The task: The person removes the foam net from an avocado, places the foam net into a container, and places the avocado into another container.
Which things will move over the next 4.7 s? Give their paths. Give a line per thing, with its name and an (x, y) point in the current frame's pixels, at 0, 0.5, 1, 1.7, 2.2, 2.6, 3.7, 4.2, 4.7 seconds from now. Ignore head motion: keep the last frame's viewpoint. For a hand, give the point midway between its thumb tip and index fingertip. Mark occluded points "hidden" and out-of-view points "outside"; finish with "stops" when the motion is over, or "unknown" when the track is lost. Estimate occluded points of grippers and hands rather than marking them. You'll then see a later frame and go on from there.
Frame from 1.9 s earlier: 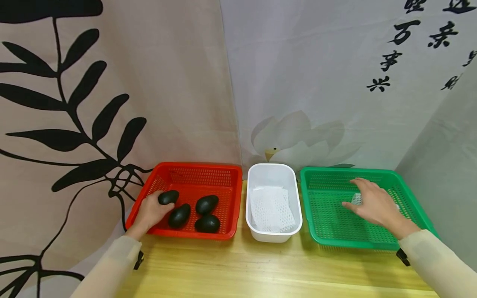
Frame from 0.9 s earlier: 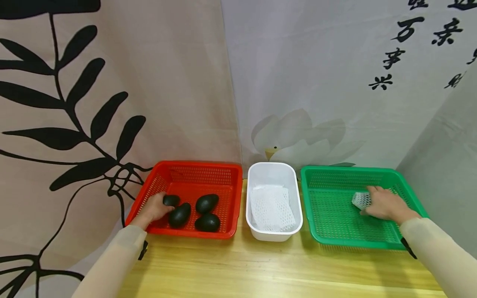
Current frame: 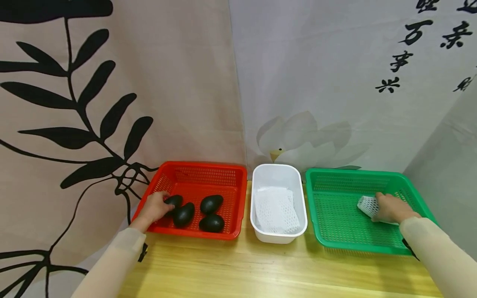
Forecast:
dark green avocado: (372, 207) (372, 206) (372, 200) (377, 198) (374, 202) (364, 207) (318, 244) (304, 258) (294, 267)
white foam net: (370, 206) (369, 206) (369, 199) (374, 198) (372, 202) (362, 207) (315, 243) (302, 257) (291, 267)
left hand: (168, 200) (167, 192) (167, 188) (171, 184) (177, 185) (186, 191) (220, 219) (236, 237) (251, 255)
right hand: (368, 208) (370, 204) (365, 200) (371, 198) (366, 201) (356, 206) (310, 243) (297, 257) (287, 266)

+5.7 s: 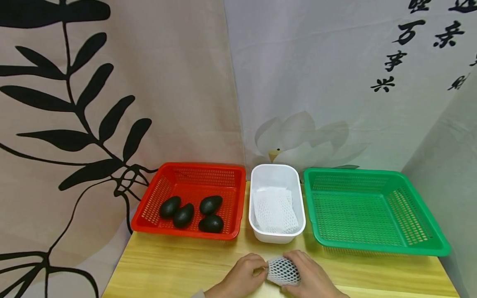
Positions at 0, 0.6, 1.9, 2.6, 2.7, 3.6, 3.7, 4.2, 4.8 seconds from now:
dark green avocado: (285, 272) (287, 270) (277, 279) (269, 275) (268, 273) (255, 254) (252, 251) (235, 228) (225, 212)
white foam net: (283, 272) (286, 270) (284, 279) (284, 275) (285, 275) (294, 258) (295, 254) (305, 226) (292, 195)
left hand: (264, 270) (267, 269) (272, 281) (268, 275) (267, 273) (252, 256) (250, 252) (234, 228) (224, 211)
right hand: (279, 270) (285, 269) (281, 277) (284, 276) (284, 276) (294, 262) (295, 257) (301, 227) (293, 198)

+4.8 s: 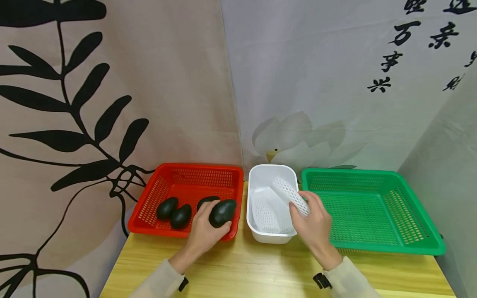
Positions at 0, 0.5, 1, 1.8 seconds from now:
white foam net: (289, 195) (284, 188) (276, 199) (276, 199)
right hand: (291, 198) (284, 192) (271, 204) (289, 208)

